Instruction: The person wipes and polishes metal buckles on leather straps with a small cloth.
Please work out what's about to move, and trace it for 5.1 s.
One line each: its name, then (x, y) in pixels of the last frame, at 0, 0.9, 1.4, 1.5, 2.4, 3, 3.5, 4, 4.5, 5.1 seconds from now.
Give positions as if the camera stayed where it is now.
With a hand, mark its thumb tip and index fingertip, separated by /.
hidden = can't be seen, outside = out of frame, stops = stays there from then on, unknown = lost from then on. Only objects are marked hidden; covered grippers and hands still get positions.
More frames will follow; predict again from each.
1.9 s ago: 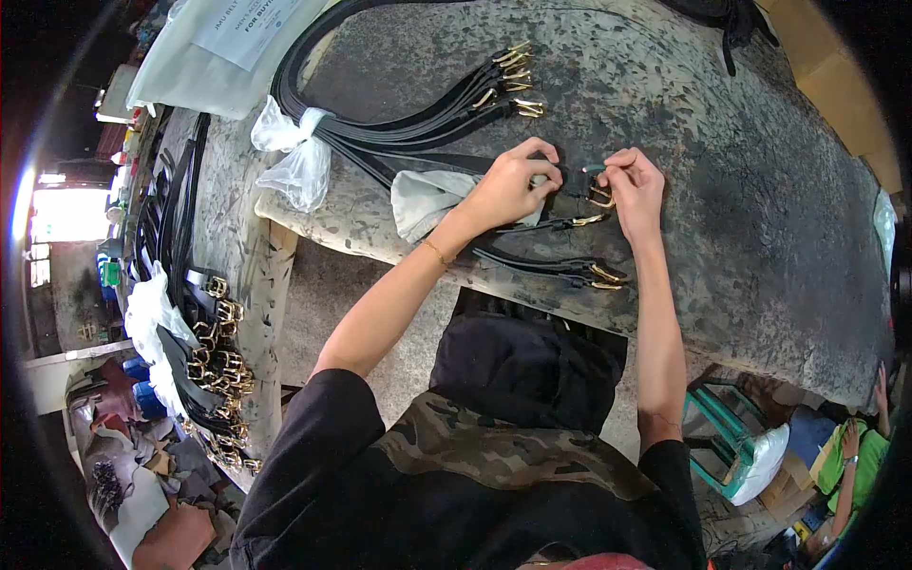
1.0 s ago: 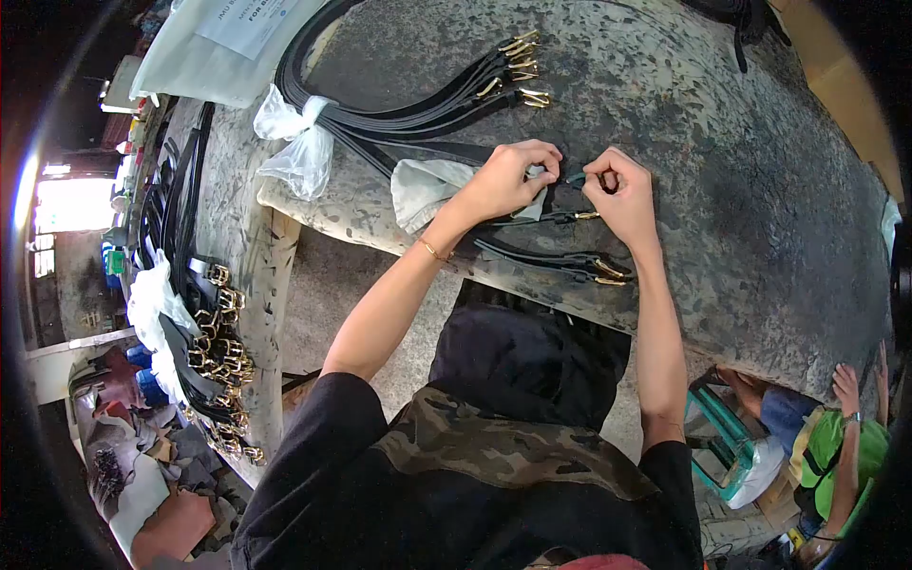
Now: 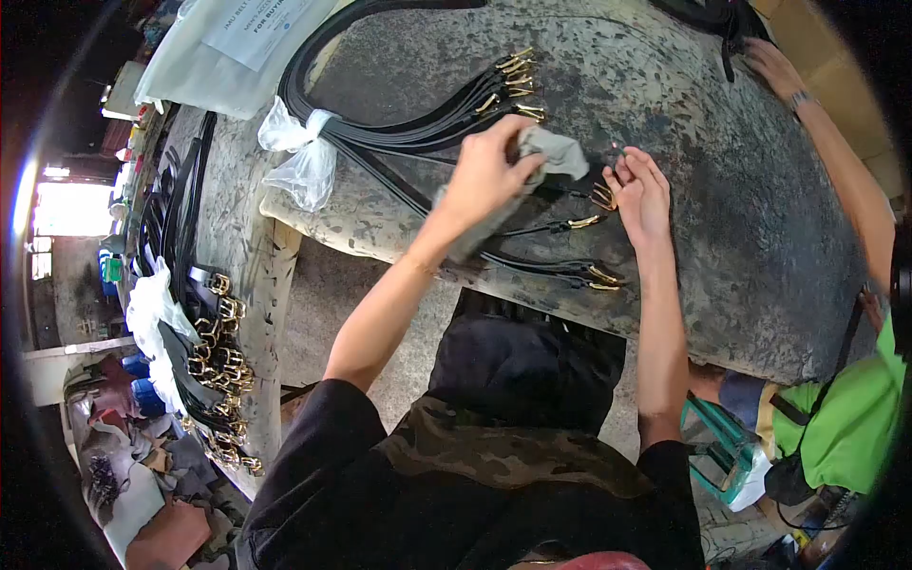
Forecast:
small grey cloth: (539, 157) (575, 183) (578, 184) (579, 184) (580, 186) (581, 186) (578, 200) (567, 190) (471, 218) (444, 195)
small green stick tool: (620, 152) (656, 190) (723, 351) (724, 356) (726, 361) (729, 364) (717, 362) (723, 250) (636, 155) (638, 155)
black leather belt with gold buckle: (577, 185) (577, 201) (583, 199) (583, 199) (585, 200) (586, 199) (583, 206) (575, 198) stops
left hand: (540, 161)/(531, 131) (553, 200)/(566, 188) (562, 204)/(569, 187) (562, 203)/(569, 184) (563, 205)/(569, 187) (565, 203)/(569, 186) (557, 216)/(570, 196) (558, 203)/(553, 188) (503, 138)/(512, 115) (540, 173)/(525, 171)
right hand: (629, 158)/(623, 151) (668, 203)/(665, 190) (725, 361)/(726, 369) (731, 368)/(731, 379) (722, 375)/(726, 371) (726, 371)/(726, 376) (720, 369)/(722, 383) (722, 269)/(726, 272) (637, 168)/(644, 175) (641, 169)/(645, 175)

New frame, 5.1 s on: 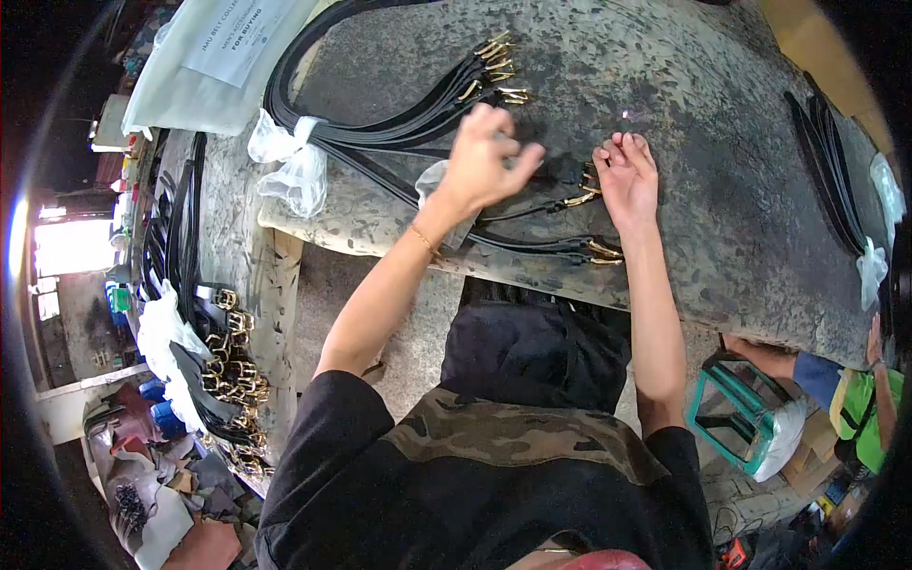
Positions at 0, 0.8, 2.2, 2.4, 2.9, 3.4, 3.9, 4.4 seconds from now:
small grey cloth: (435, 185) (439, 189) (439, 193) (438, 190) (439, 190) (439, 189) (542, 175) (523, 196)
small green stick tool: (626, 125) (594, 137) (616, 143) (587, 160) (564, 179) (564, 175) (608, 143) (611, 145)
left hand: (528, 153)/(513, 153) (544, 184)/(542, 176) (549, 186)/(555, 171) (542, 180)/(545, 171) (541, 179)/(540, 172) (538, 177)/(537, 172) (537, 172)/(542, 154) (551, 182)/(555, 166)
right hand: (630, 139)/(635, 144) (608, 143)/(617, 148) (625, 150)/(628, 143) (606, 155)/(609, 146) (574, 181)/(576, 174) (574, 180)/(577, 172) (619, 152)/(621, 146) (622, 152)/(626, 150)

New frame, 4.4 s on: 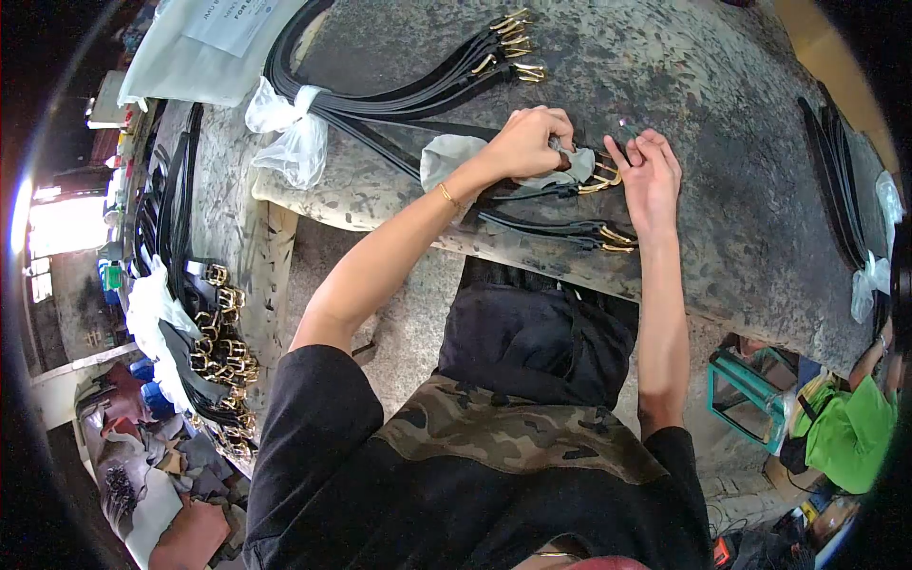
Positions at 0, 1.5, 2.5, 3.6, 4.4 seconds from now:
small grey cloth: (534, 175) (535, 154) (453, 136) hidden (458, 146)
small green stick tool: (628, 130) (715, 215) (761, 322) (602, 138) (621, 116)
black leather belt with gold buckle: (579, 164) (580, 155) (582, 144) stops
left hand: (564, 163)/(568, 147) (549, 151)/(557, 142) (575, 148)/(581, 120) unknown
right hand: (639, 138)/(644, 136) (715, 232)/(720, 221) (758, 331)/(765, 332) (609, 143)/(615, 136) (632, 124)/(628, 118)

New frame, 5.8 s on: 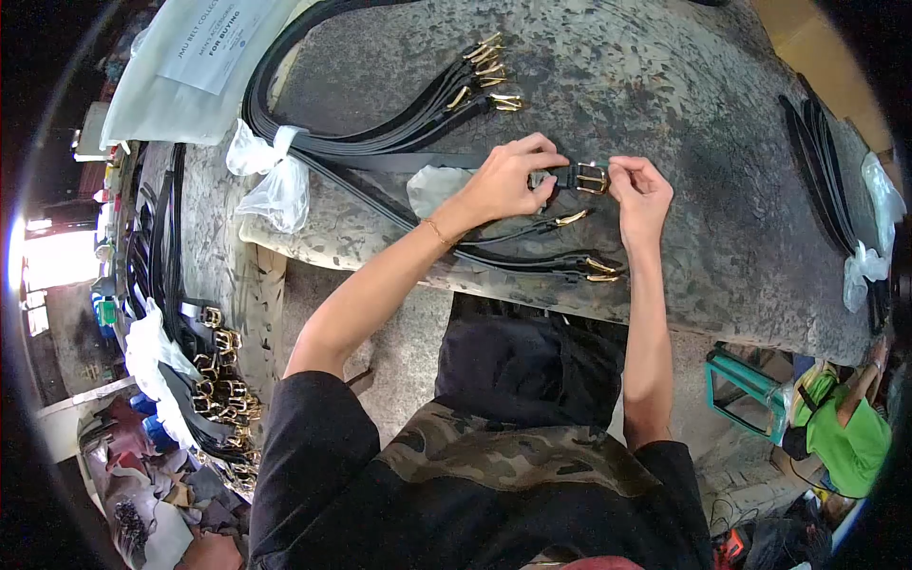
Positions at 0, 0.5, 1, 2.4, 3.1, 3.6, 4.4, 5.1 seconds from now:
small grey cloth: (437, 188) (435, 191) (435, 193) (434, 188) (438, 191) (429, 182) (437, 168) (437, 169)
small green stick tool: (611, 167) (583, 140) (592, 138) (563, 166) (584, 141) (579, 144) (561, 175) (558, 179)
black leather belt with gold buckle: (564, 175) (558, 176) (564, 175) (552, 171) (566, 173) (557, 178) (544, 178) (543, 180)
left hand: (553, 182)/(564, 164) (540, 170)/(538, 159) (550, 176)/(555, 166) (538, 166)/(535, 159) (550, 188)/(555, 176) (540, 194)/(540, 177) (528, 180)/(527, 173) (530, 180)/(526, 173)
right hand: (609, 165)/(608, 162) (593, 143)/(592, 138) (604, 138)/(601, 135) (571, 165)/(569, 159) (594, 141)/(592, 135) (587, 143)/(587, 138) (567, 175)/(569, 168) (565, 177)/(567, 170)

